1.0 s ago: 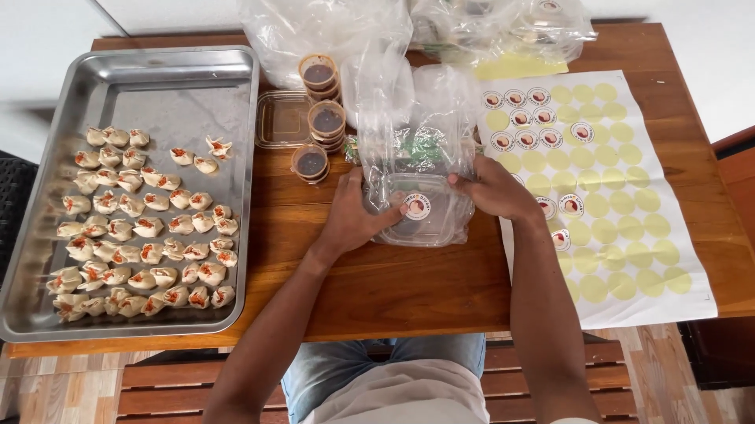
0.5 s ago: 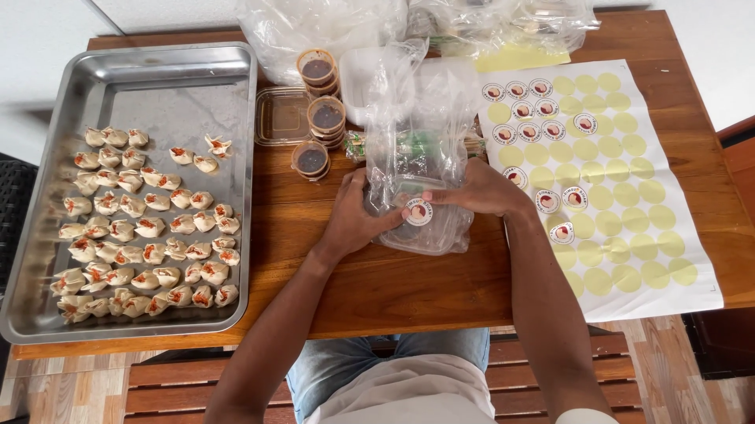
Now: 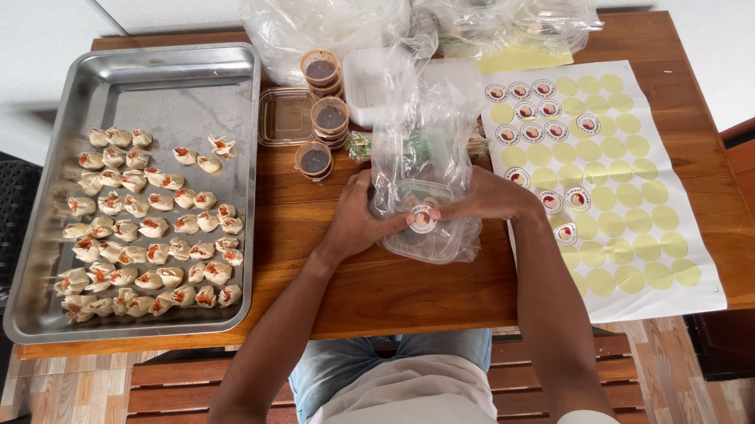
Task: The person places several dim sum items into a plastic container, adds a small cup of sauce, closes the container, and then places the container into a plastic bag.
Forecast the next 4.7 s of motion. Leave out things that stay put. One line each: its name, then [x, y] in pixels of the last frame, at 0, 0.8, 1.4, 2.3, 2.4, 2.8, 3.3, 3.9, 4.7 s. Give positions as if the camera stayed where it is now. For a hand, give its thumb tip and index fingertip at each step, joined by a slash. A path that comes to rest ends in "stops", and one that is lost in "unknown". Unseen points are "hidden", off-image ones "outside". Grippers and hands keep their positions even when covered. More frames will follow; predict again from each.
clear lidded food container with round sticker: [422, 221] [426, 248] [441, 263] [421, 195] [409, 197] [381, 191] [367, 193] [390, 216] [362, 185]
clear plastic bag: [425, 171] [404, 186] [422, 216] [417, 181] [410, 183] [392, 179] [382, 184] [369, 201] [351, 188]
left hand: [414, 222]/[383, 178] [390, 203]/[388, 198] [394, 216]/[392, 205] [403, 237]/[388, 176] [411, 221]/[395, 174] [361, 198]/[342, 169] [345, 208]/[317, 173] [367, 228]/[347, 177] [340, 203]/[323, 178]
right hand: [432, 215]/[420, 192] [430, 248]/[405, 197] [449, 259]/[406, 202] [431, 189]/[415, 150] [423, 193]/[409, 160] [452, 141]/[444, 144] [475, 148]/[513, 134] [406, 226]/[394, 171] [411, 194]/[383, 172]

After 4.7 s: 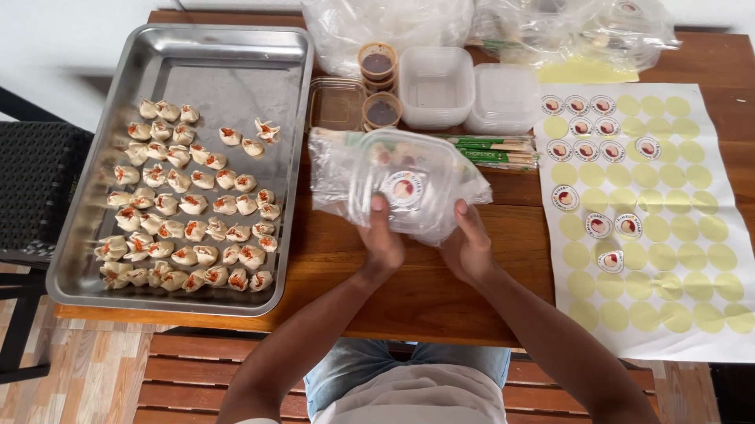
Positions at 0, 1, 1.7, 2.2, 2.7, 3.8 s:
clear lidded food container with round sticker: [405, 183] [428, 178] [403, 170] [390, 163] [413, 176] [430, 175]
clear plastic bag: [393, 184] [404, 179] [400, 177] [384, 170] [397, 178] [412, 177]
left hand: [381, 198]/[364, 170] [432, 210]/[426, 179] [403, 204]/[393, 172] [395, 186]/[368, 152] [416, 203]/[396, 161] [432, 205]/[416, 164]
right hand: [457, 198]/[427, 171] [445, 194]/[451, 162] [456, 188]/[446, 170] [445, 190]/[482, 175] [449, 193]/[460, 162] [443, 196]/[446, 163]

